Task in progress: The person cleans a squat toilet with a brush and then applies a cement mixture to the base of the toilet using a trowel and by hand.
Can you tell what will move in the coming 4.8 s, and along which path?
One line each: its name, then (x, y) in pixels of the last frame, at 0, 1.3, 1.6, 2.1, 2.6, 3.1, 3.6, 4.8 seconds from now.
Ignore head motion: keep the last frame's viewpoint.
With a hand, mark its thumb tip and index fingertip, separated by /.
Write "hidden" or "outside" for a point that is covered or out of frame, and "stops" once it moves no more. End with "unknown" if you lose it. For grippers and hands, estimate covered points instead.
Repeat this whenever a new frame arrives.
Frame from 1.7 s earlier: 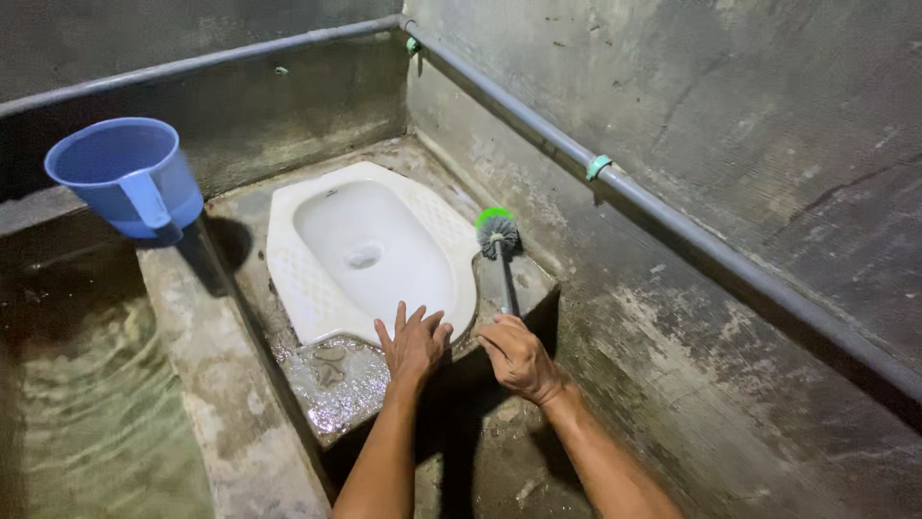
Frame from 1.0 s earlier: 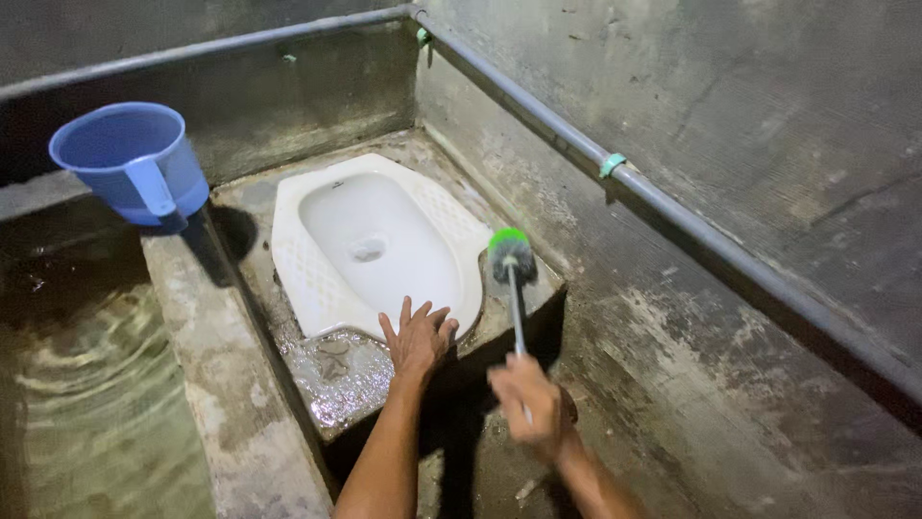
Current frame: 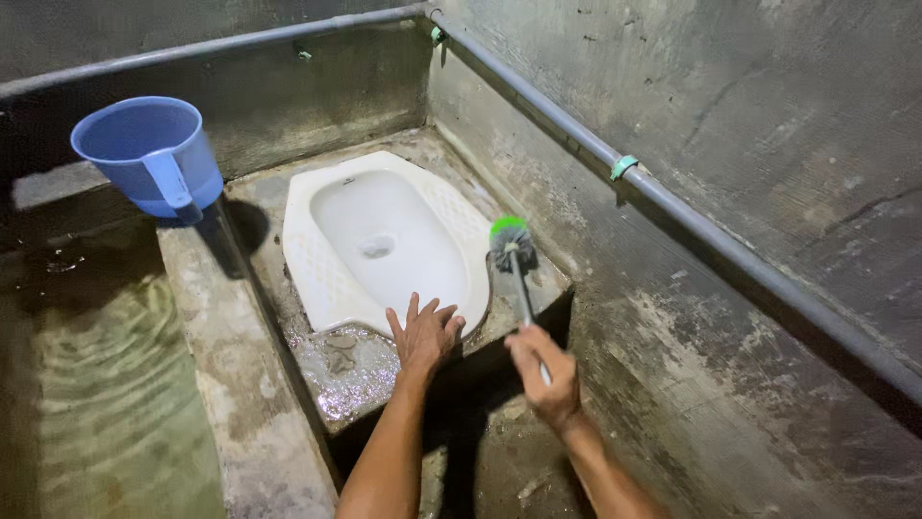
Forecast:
green and gray toilet brush: (517, 274) (512, 301) (511, 273) (513, 265) (523, 266) (556, 289) (559, 300) (563, 298)
right hand: (521, 350)/(510, 348) (569, 395)/(563, 359) (552, 346)/(546, 313) (559, 344)/(551, 307) (566, 344)/(560, 309) (606, 387)/(603, 349) (610, 399)/(604, 359) (609, 402)/(599, 358)

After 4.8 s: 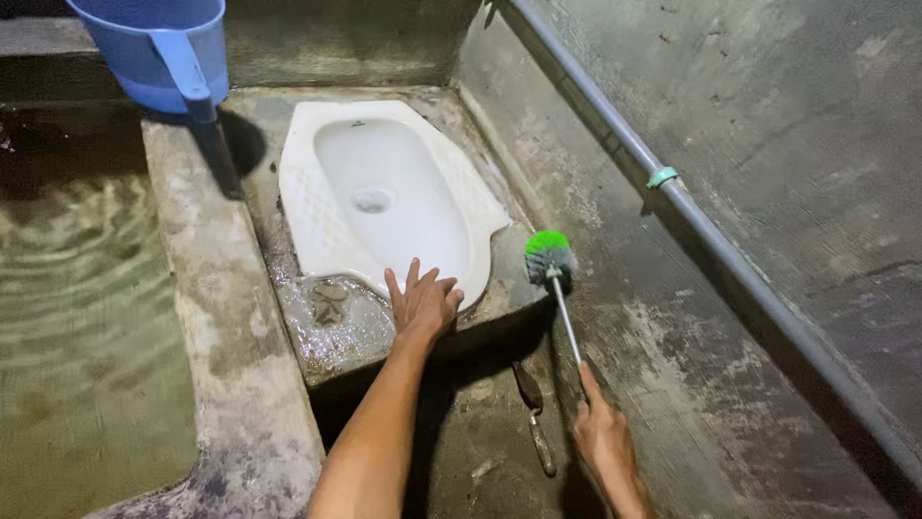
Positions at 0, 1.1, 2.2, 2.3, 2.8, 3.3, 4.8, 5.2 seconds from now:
green and gray toilet brush: (560, 298) (549, 259) (566, 287) (557, 282) (562, 286) (566, 289) (505, 211) (529, 220)
left hand: (460, 294)/(453, 283) (458, 294)/(451, 285) (462, 292)/(454, 280) (461, 297)/(454, 287) (464, 297)/(456, 287) (463, 297)/(455, 286) (446, 298)/(439, 292) (443, 294)/(431, 280)
right hand: (584, 406)/(584, 362) (586, 340)/(588, 310) (572, 347)/(565, 337) (564, 344)/(557, 337) (552, 350)/(546, 345) (547, 357)/(540, 352) (550, 200)/(542, 210) (562, 234)/(550, 236)

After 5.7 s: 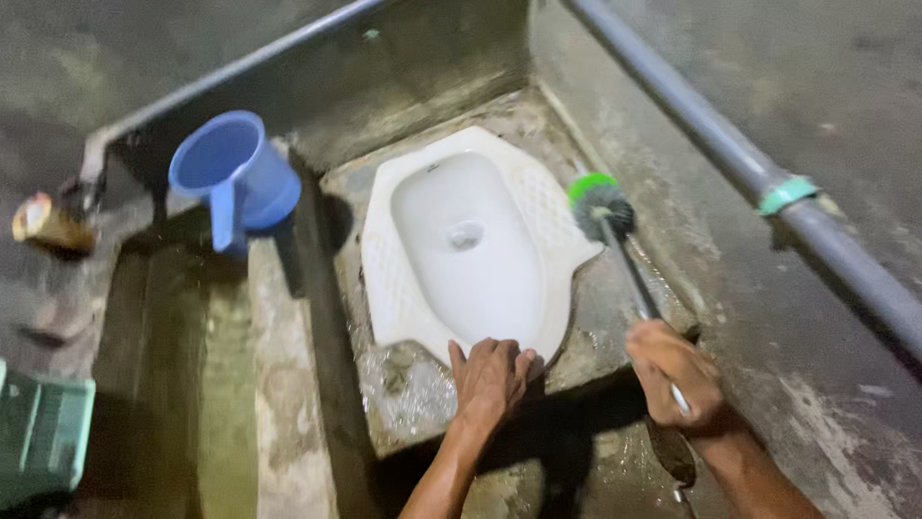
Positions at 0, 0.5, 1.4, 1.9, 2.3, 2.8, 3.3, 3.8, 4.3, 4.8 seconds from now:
green and gray toilet brush: (618, 252) (621, 207) (564, 127) (553, 123) (577, 161) (560, 152) (536, 116) (526, 115) (511, 106) (511, 116)
left hand: (527, 358)/(513, 354) (545, 322)/(531, 307) (544, 319)/(539, 298) (543, 319)/(538, 298) (545, 323)/(537, 302) (544, 321)/(535, 302) (544, 321)/(533, 303) (541, 319)/(531, 305) (539, 314)/(524, 306) (538, 316)/(526, 313)
right hand: (640, 364)/(635, 356) (623, 277)/(620, 278) (569, 187)/(564, 184) (561, 169)/(554, 170) (589, 221)/(578, 218) (569, 213)/(564, 206) (555, 153)/(548, 157) (545, 147)/(537, 151) (523, 139)/(515, 142) (522, 158)/(518, 157)

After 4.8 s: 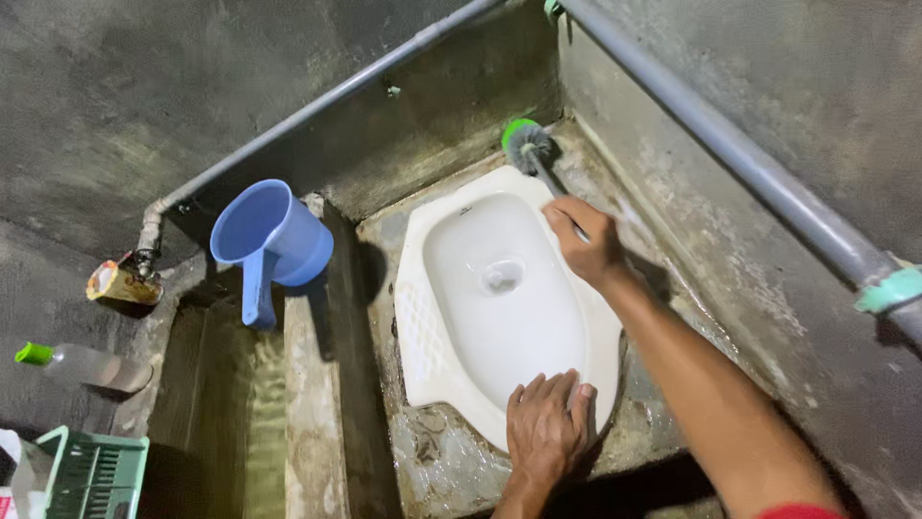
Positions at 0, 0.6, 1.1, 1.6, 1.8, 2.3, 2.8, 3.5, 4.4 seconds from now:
green and gray toilet brush: (539, 167) (664, 292) (634, 259) (607, 236) (644, 292) (633, 270) (614, 249) (607, 258) (547, 156)
right hand: (554, 211)/(549, 209) (696, 413)/(696, 405) (663, 354)/(666, 344) (640, 298)/(630, 290) (692, 409)/(686, 399) (687, 346)/(671, 336) (669, 323)/(653, 309) (645, 326)/(634, 314) (568, 196)/(564, 192)

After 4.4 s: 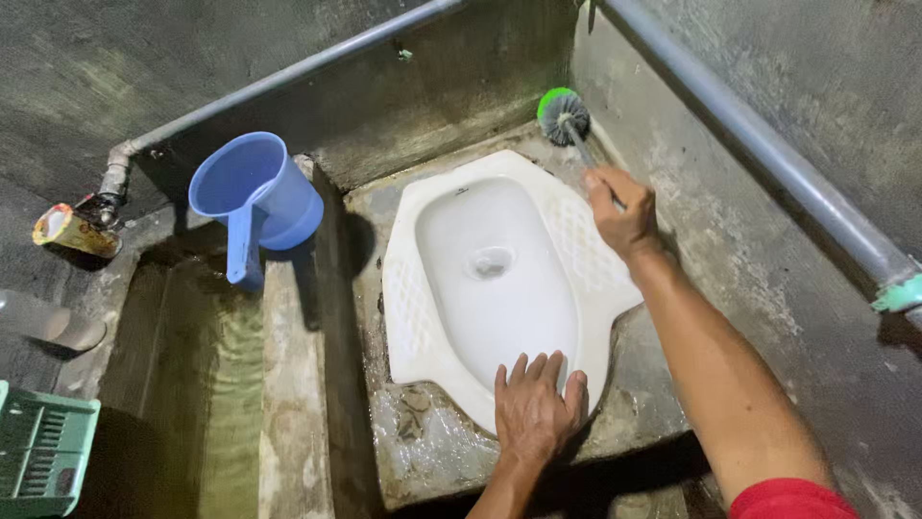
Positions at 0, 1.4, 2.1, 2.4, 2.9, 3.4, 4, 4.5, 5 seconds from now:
green and gray toilet brush: (576, 138) (583, 128) (582, 163) (578, 160) (552, 155) (638, 249) (669, 275) (651, 264) (622, 215)
left hand: (577, 373)/(555, 356) (525, 362)/(510, 341) (527, 363)/(512, 346) (526, 366)/(513, 349) (527, 368)/(513, 353) (528, 367)/(512, 348) (536, 366)/(518, 344) stops
right hand: (591, 183)/(586, 179) (622, 162)/(612, 163) (612, 202)/(602, 201) (629, 200)/(618, 196) (587, 183)/(580, 184) (726, 333)/(718, 321) (731, 377)/(739, 360) (684, 360)/(678, 339) (654, 289)/(643, 275)

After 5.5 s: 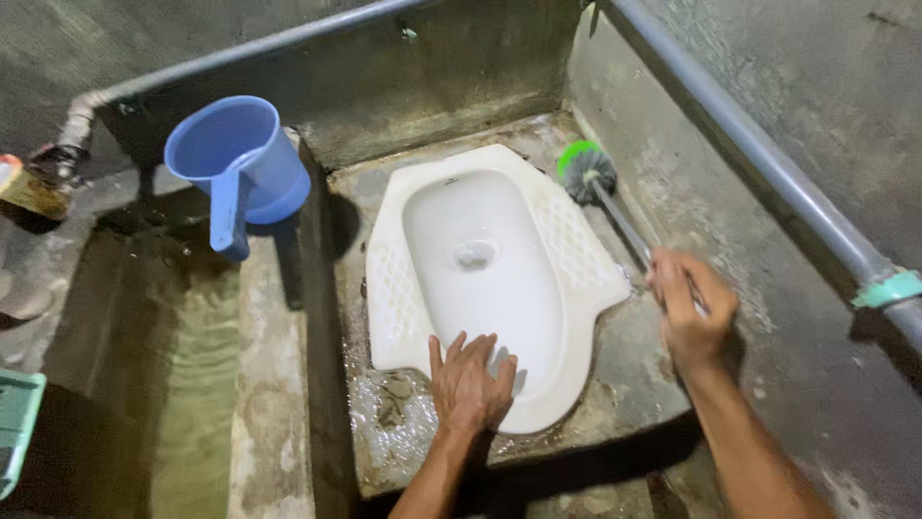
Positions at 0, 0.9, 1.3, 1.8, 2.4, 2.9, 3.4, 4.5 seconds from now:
green and gray toilet brush: (609, 206) (545, 158) (559, 178) (573, 178) (589, 177) (619, 253) (637, 253) (641, 268)
right hand: (669, 270)/(657, 264) (580, 205)/(572, 204) (591, 255)/(581, 254) (597, 243)/(592, 238) (611, 254)/(604, 250) (693, 361)/(682, 329) (752, 368)/(740, 319) (726, 388)/(714, 339)

